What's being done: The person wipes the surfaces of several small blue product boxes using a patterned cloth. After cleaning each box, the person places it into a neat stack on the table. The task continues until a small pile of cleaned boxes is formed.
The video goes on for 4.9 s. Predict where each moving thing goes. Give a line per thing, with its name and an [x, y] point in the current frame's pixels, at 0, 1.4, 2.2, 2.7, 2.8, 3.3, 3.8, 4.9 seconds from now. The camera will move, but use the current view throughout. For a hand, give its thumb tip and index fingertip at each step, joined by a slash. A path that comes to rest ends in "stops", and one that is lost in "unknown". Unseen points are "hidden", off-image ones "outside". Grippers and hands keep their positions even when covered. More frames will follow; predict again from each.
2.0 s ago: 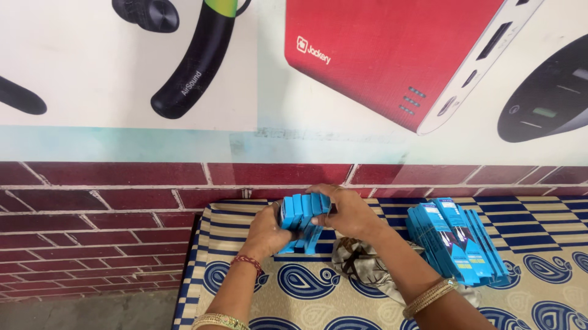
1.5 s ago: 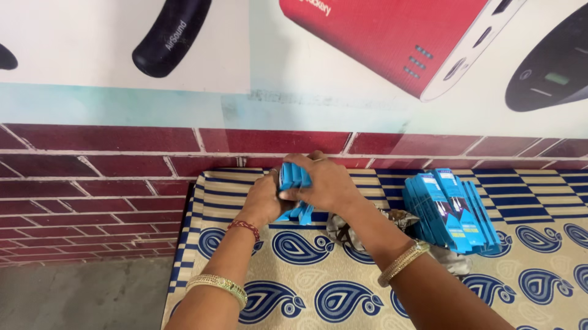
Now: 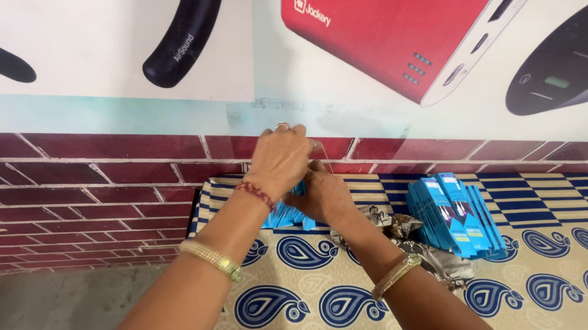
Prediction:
bundle of small blue boxes: [289, 207] [275, 197] [274, 185] [262, 206] [265, 205] [264, 209] [275, 207] [265, 212]
left hand: [301, 154]/[308, 153] [262, 208]/[258, 199] [260, 179]/[272, 174] [208, 184]/[224, 185] [207, 184]/[221, 183] [216, 174]/[232, 178] [267, 218]/[249, 180] [251, 233]/[237, 186]
right hand: [286, 201]/[297, 172] [290, 222]/[296, 175] [287, 211]/[287, 163] [287, 228]/[275, 183] [295, 227]/[284, 186] [292, 228]/[285, 194] [301, 228]/[289, 186] [292, 226]/[279, 193]

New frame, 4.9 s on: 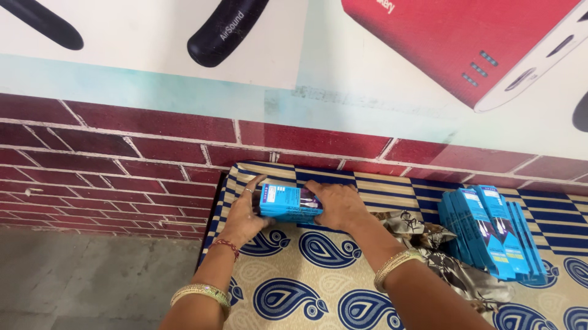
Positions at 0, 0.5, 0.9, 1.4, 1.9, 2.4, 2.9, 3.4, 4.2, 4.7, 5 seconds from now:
bundle of small blue boxes: [292, 203] [296, 201] [297, 202] [299, 203] [301, 203] [301, 194] [306, 231] [316, 232] [314, 226] [313, 224] [303, 211]
left hand: [276, 223]/[265, 173] [281, 225]/[273, 177] [288, 221]/[294, 183] [288, 220]/[294, 185] [287, 225]/[292, 179] [286, 210]/[295, 175] [296, 187]/[279, 165] [272, 178]/[284, 175] [310, 189]/[307, 178] [292, 259]/[301, 202] [278, 232]/[292, 185]
right hand: [318, 221]/[307, 185] [323, 220]/[314, 183] [298, 224]/[304, 181] [307, 225]/[307, 181] [308, 221]/[311, 180] [316, 212]/[313, 181] [312, 189]/[315, 181] [318, 259]/[310, 197] [319, 262]/[313, 193] [327, 259]/[323, 189] [314, 245]/[316, 184]

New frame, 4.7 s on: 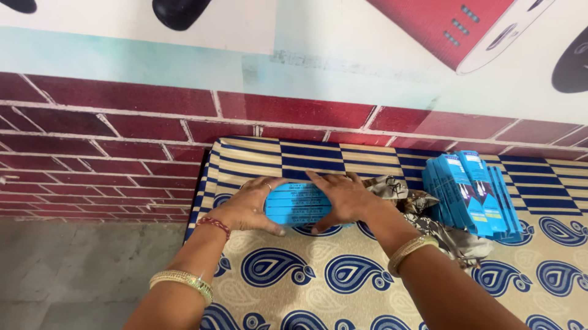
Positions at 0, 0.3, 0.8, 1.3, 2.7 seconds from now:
bundle of small blue boxes: [300, 204] [290, 192] [289, 193] [296, 196] [305, 198]
left hand: [280, 240]/[287, 183] [265, 214]/[278, 167] [261, 209]/[272, 163] [260, 153]/[273, 159] [278, 153]/[290, 161]
right hand: [314, 238]/[309, 170] [301, 225]/[302, 165] [282, 222]/[278, 161] [299, 227]/[285, 164] [301, 228]/[295, 165]

